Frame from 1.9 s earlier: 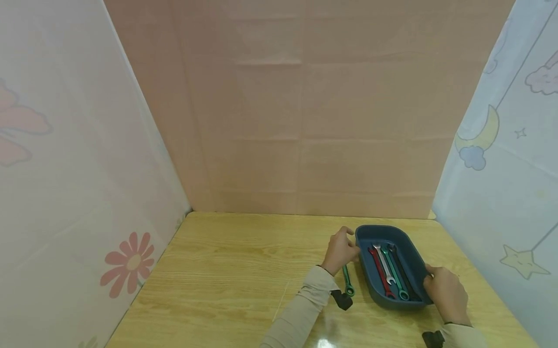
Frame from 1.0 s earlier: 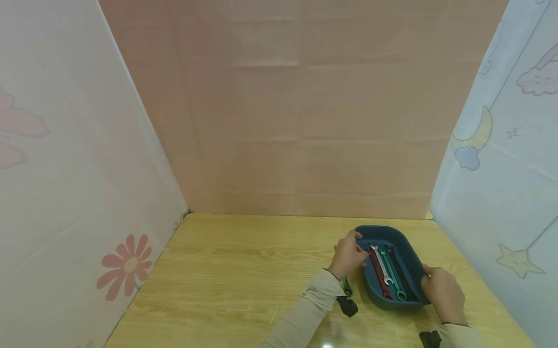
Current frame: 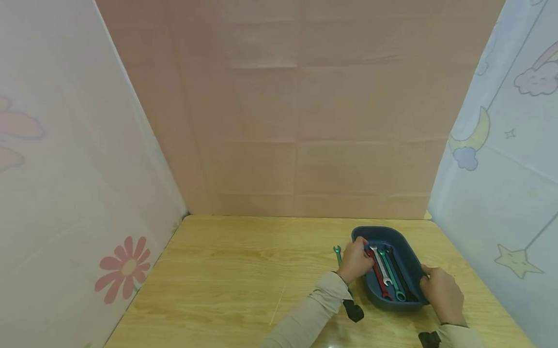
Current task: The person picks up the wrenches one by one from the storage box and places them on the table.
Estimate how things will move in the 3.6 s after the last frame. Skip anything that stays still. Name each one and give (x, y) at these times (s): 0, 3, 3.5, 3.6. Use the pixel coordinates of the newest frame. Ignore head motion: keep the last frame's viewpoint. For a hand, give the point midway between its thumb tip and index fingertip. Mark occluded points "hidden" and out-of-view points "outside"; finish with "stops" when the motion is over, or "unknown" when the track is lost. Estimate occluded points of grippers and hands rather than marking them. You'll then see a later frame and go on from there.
left hand: (377, 254) (395, 276) unknown

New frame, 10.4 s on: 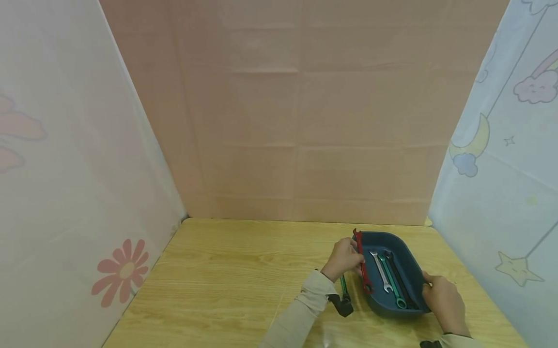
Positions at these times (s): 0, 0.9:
red combination wrench: (363, 262) (348, 260)
left hand: (369, 255) (355, 256)

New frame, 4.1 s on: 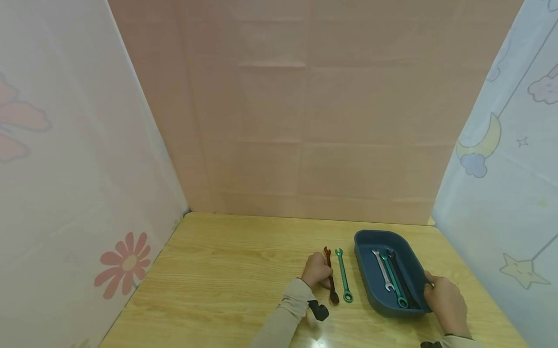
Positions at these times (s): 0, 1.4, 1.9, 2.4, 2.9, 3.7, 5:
left hand: (335, 278) (336, 280) (336, 280) (331, 268) (335, 263) (341, 256) (351, 248)

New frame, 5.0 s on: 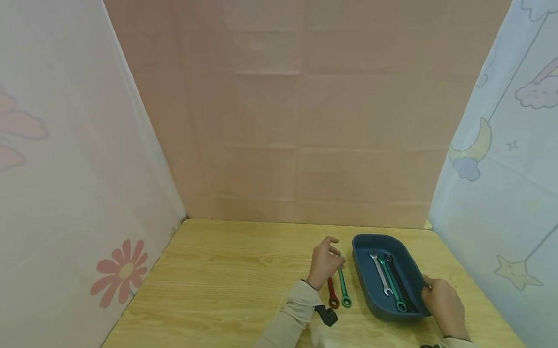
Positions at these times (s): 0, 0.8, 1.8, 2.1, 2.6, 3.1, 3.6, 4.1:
left hand: (349, 252) (364, 255) (373, 260) (375, 262) (377, 264) (381, 266) (384, 268) (386, 269)

